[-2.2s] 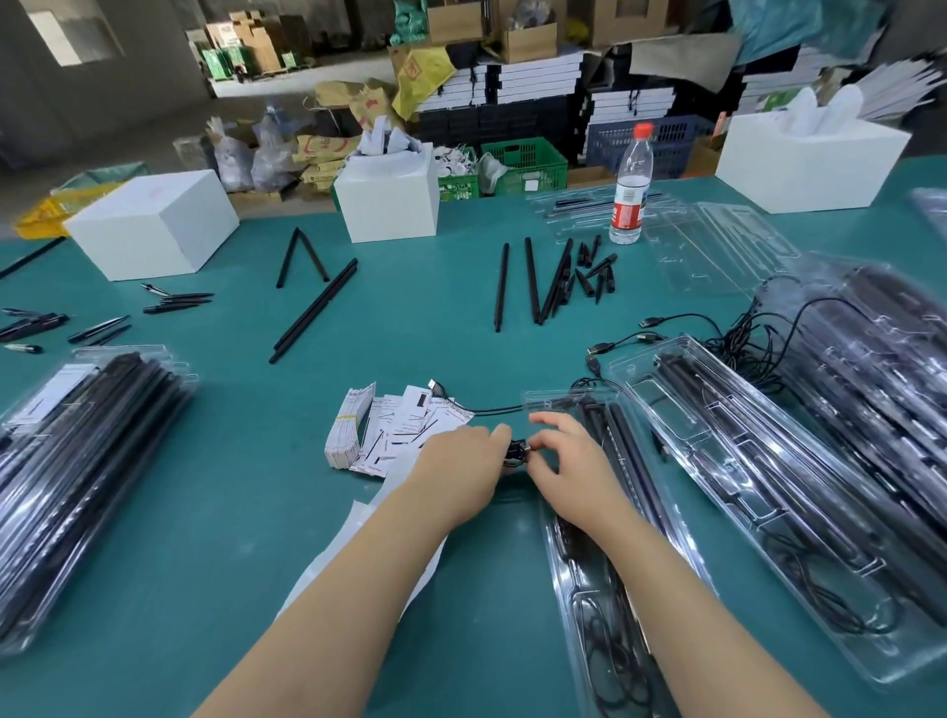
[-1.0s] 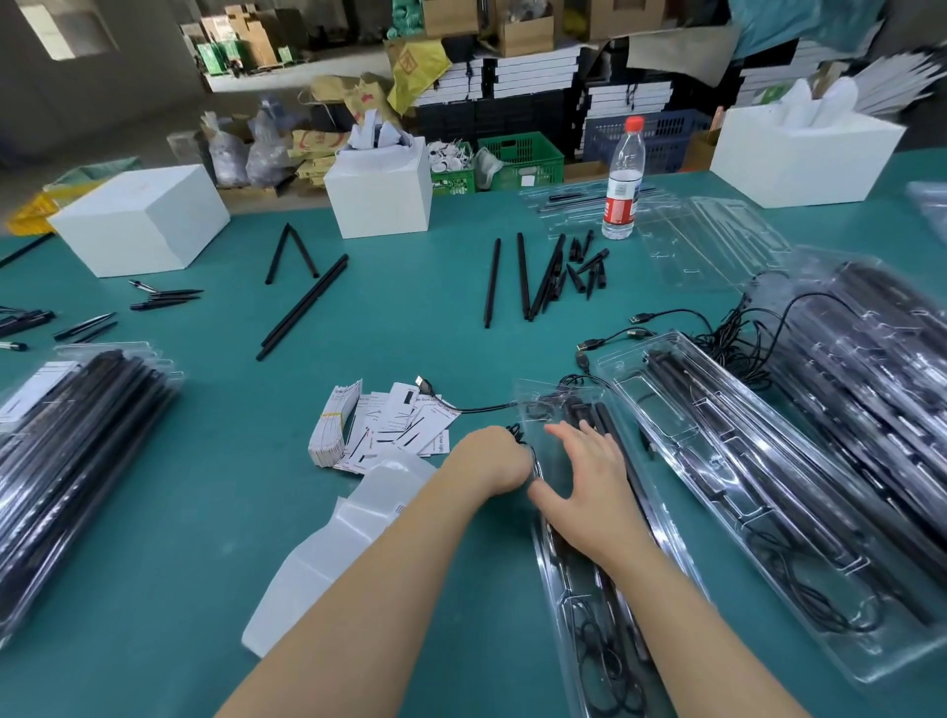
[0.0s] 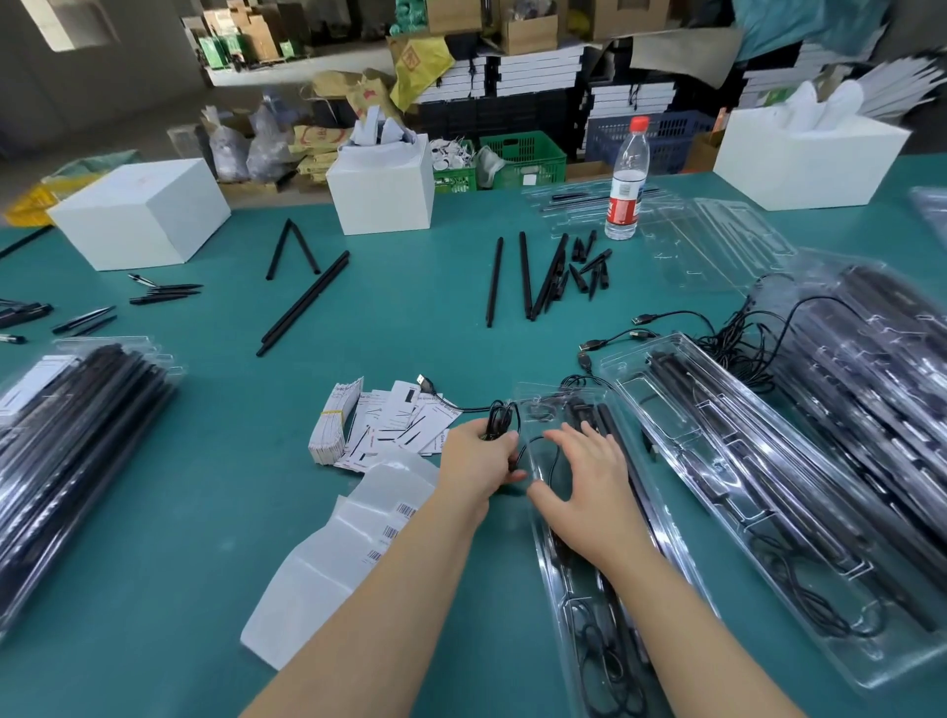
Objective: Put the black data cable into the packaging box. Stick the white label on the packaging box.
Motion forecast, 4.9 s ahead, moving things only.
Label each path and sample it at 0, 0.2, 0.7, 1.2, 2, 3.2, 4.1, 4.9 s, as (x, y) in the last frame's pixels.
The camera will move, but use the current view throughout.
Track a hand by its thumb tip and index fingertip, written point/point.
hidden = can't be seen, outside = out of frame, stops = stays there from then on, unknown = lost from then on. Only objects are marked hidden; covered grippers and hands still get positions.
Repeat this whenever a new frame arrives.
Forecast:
coiled black data cable: (500, 422) (497, 417) (510, 419) (525, 438) (532, 446) stops
left hand: (511, 435)/(517, 438) (506, 431)/(510, 430) (512, 427)/(495, 446) (522, 429)/(516, 450) (519, 463)/(510, 445) (531, 465)/(537, 446) (430, 432)/(414, 432) (401, 396)/(407, 388)

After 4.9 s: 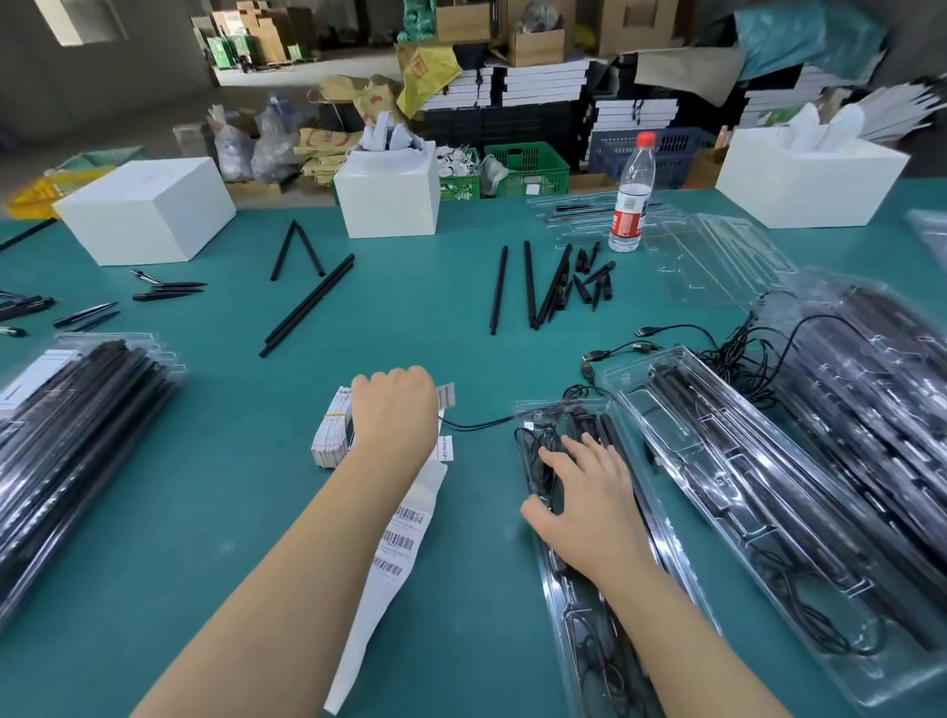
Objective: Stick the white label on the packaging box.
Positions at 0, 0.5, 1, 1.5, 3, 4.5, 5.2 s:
small white instruction card: (444, 397) (488, 416) (489, 418) (488, 437) (526, 457) (547, 453) (544, 449)
left hand: (406, 401)/(413, 393) (516, 443)/(522, 437) (506, 446)/(515, 434) (505, 446)/(519, 451) (512, 452)/(513, 446) (518, 429)/(542, 438) (540, 437)/(545, 442)
right hand: (532, 494)/(539, 443) (532, 496)/(541, 447) (533, 494)/(542, 444) (532, 494)/(541, 444) (532, 483)/(544, 440) (541, 487)/(559, 427) (543, 481)/(558, 431)

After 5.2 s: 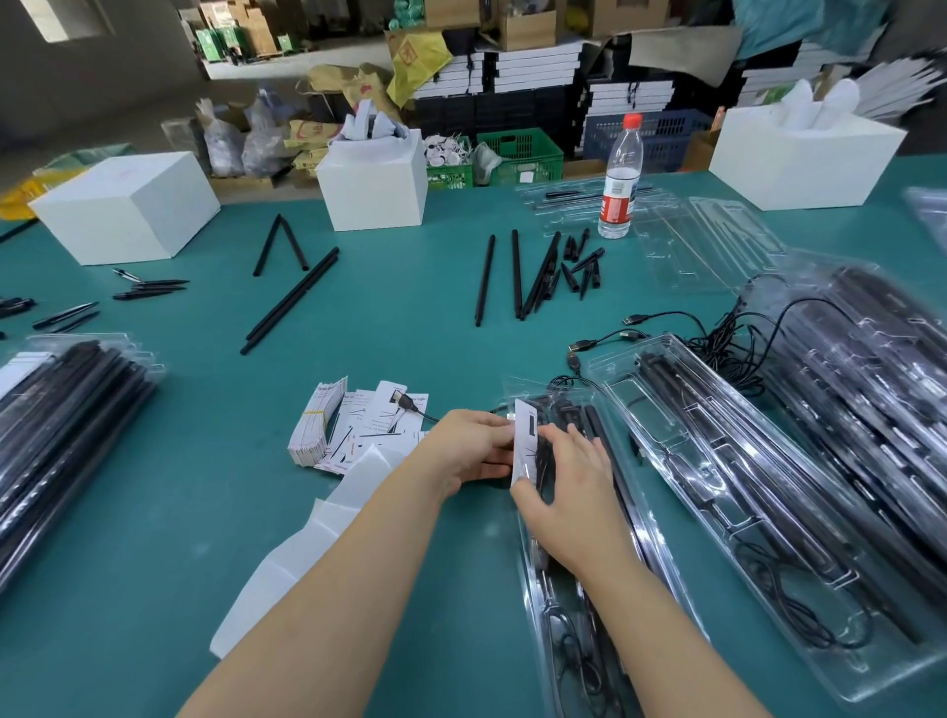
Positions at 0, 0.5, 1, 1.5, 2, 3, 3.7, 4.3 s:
clear plastic blister package with black rods: (596, 555) (596, 555) (596, 555) (596, 555) (596, 555) (596, 555) (568, 558) (553, 543)
small white instruction card: (525, 443) (528, 440) (513, 442) (534, 440) (530, 449) (525, 447) (503, 477) (495, 475)
left hand: (521, 430)/(527, 435) (527, 459)/(537, 442) (494, 448)/(508, 441) (518, 429)/(527, 435) (513, 430)/(516, 446) (517, 425)/(492, 429) (479, 425)/(476, 429) (467, 408)/(470, 425)
right hand: (522, 476)/(539, 424) (526, 469)/(541, 424) (528, 470)/(543, 425) (524, 475)/(537, 430) (509, 486)/(530, 439) (516, 476)/(526, 430) (492, 395)/(491, 348) (476, 406)/(477, 416)

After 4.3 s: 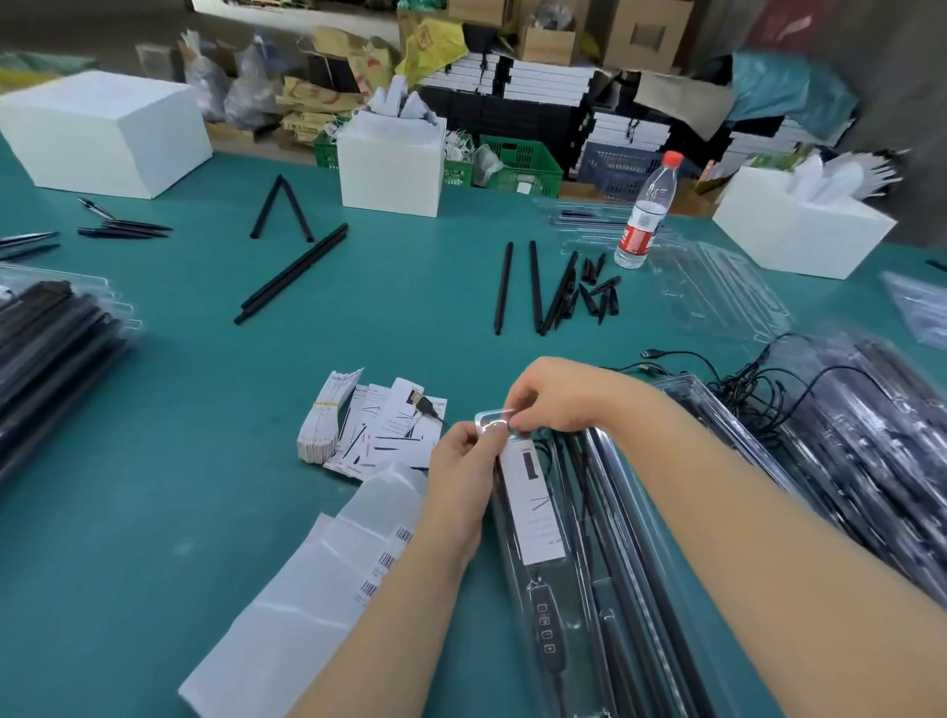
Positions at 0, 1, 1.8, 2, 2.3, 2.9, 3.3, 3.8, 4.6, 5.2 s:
clear plastic blister package with black rods: (599, 585) (600, 592) (583, 564) (585, 542) (578, 505) (580, 533) (571, 513) (576, 511) (581, 514) (584, 516)
small white instruction card: (530, 500) (522, 511) (519, 448) (540, 421) (503, 393) (532, 421) (526, 402) (530, 403) (530, 409) (526, 415)
left hand: (509, 426)/(504, 442) (499, 437)/(494, 441) (506, 419)/(510, 428) (555, 459)/(551, 476) (524, 436)/(531, 438) (561, 504)/(558, 472) (546, 474)/(542, 472) (544, 482)/(542, 492) (558, 500)/(554, 498) (558, 503)/(553, 507)
right hand: (516, 424)/(515, 435) (510, 438)/(504, 434) (507, 371)/(498, 377) (539, 343)/(531, 342) (562, 419)/(583, 419) (605, 469)/(561, 485) (597, 471)/(541, 485) (600, 466)/(543, 484) (617, 453)/(542, 491) (635, 450)/(558, 482)

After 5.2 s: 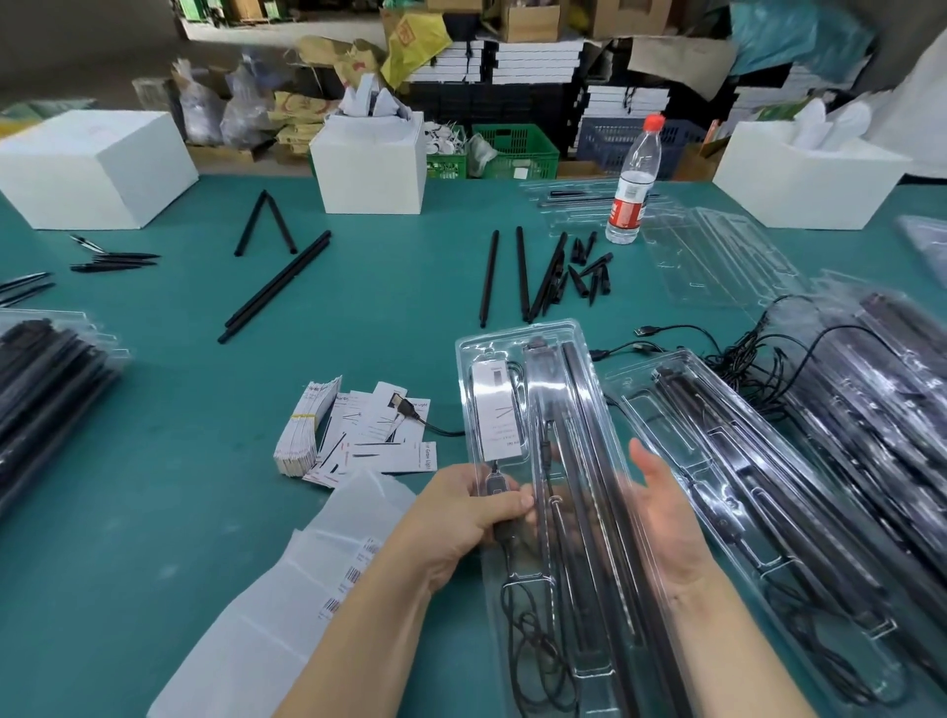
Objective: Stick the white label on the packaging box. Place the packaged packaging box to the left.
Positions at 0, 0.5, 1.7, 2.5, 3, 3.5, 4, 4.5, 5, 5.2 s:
clear plastic blister package with black rods: (562, 511) (561, 499) (571, 516) (538, 505) stops
coiled black data cable: hidden hidden (561, 378) (538, 386) stops
small white instruction card: (497, 410) (503, 383) (573, 388) (544, 395) stops
white barcode label backing sheet: (283, 601) (283, 601) (283, 601) (283, 601) (309, 597) (340, 545) (395, 526) (409, 522) (412, 530) (410, 531)
small white barcode label: hidden hidden (381, 562) (376, 568) (372, 572) (398, 512) (431, 448) (450, 440) (446, 462) (447, 467)
left hand: (538, 499)/(533, 503) (523, 467)/(523, 469) (565, 493)/(598, 482) (380, 465)/(398, 426) (377, 527)/(338, 479) (358, 434)/(350, 413) (380, 403)/(364, 395) (418, 431)/(423, 409) (461, 461)/(467, 452) (456, 461)/(463, 459)
right hand: (613, 437)/(536, 477) (591, 450)/(532, 469) (639, 430)/(559, 446) (565, 477)/(574, 436) (561, 484)/(565, 441) (564, 475)/(575, 431) (453, 489)/(456, 418) (472, 463)/(476, 420) (472, 475)/(464, 419) (471, 472)/(455, 425)

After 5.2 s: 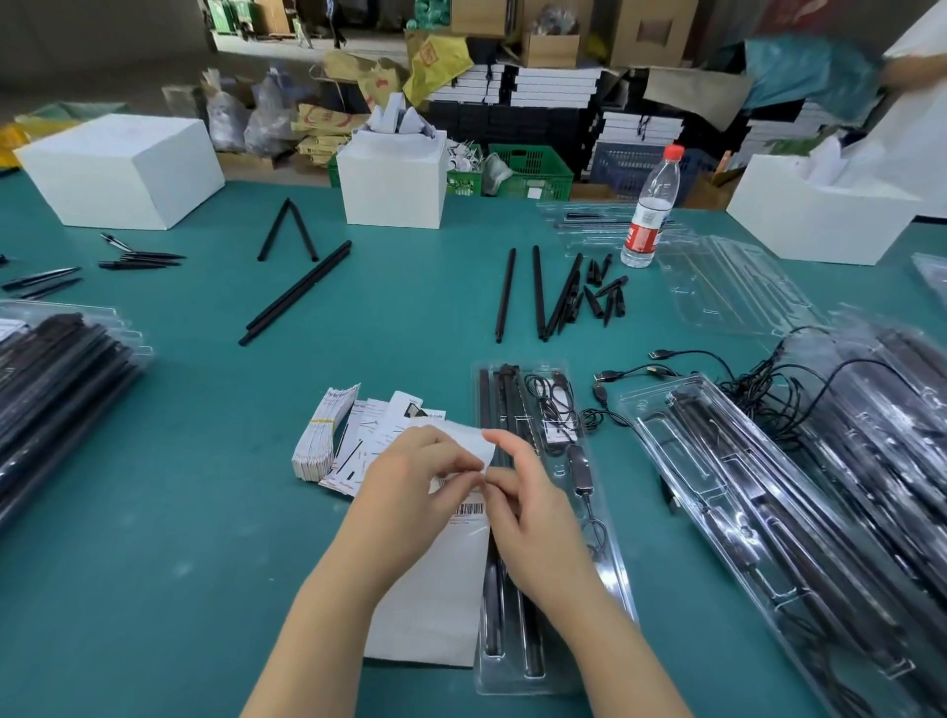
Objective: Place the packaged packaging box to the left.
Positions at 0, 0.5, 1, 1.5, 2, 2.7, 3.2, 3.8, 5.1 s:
white barcode label backing sheet: (431, 540) (425, 537) (411, 538) (419, 552) stops
small white barcode label: (471, 478) (458, 468) (399, 410) (473, 425) (491, 469) (470, 451) (466, 471) (471, 449) (617, 599)
left hand: (474, 473)/(482, 471) (461, 461)/(469, 470) (376, 408)/(391, 411) (464, 451)/(470, 441) (485, 481)/(489, 448) (453, 436)/(453, 444) (462, 445)/(467, 443) (462, 433)/(459, 443) (598, 582)/(585, 574)
right hand: (488, 485)/(477, 437) (484, 487)/(473, 434) (454, 505)/(443, 465) (524, 435)/(493, 445) (503, 455)/(498, 447) (493, 471)/(485, 451) (472, 476)/(470, 488) (566, 498)/(558, 464) (607, 604)/(601, 518)

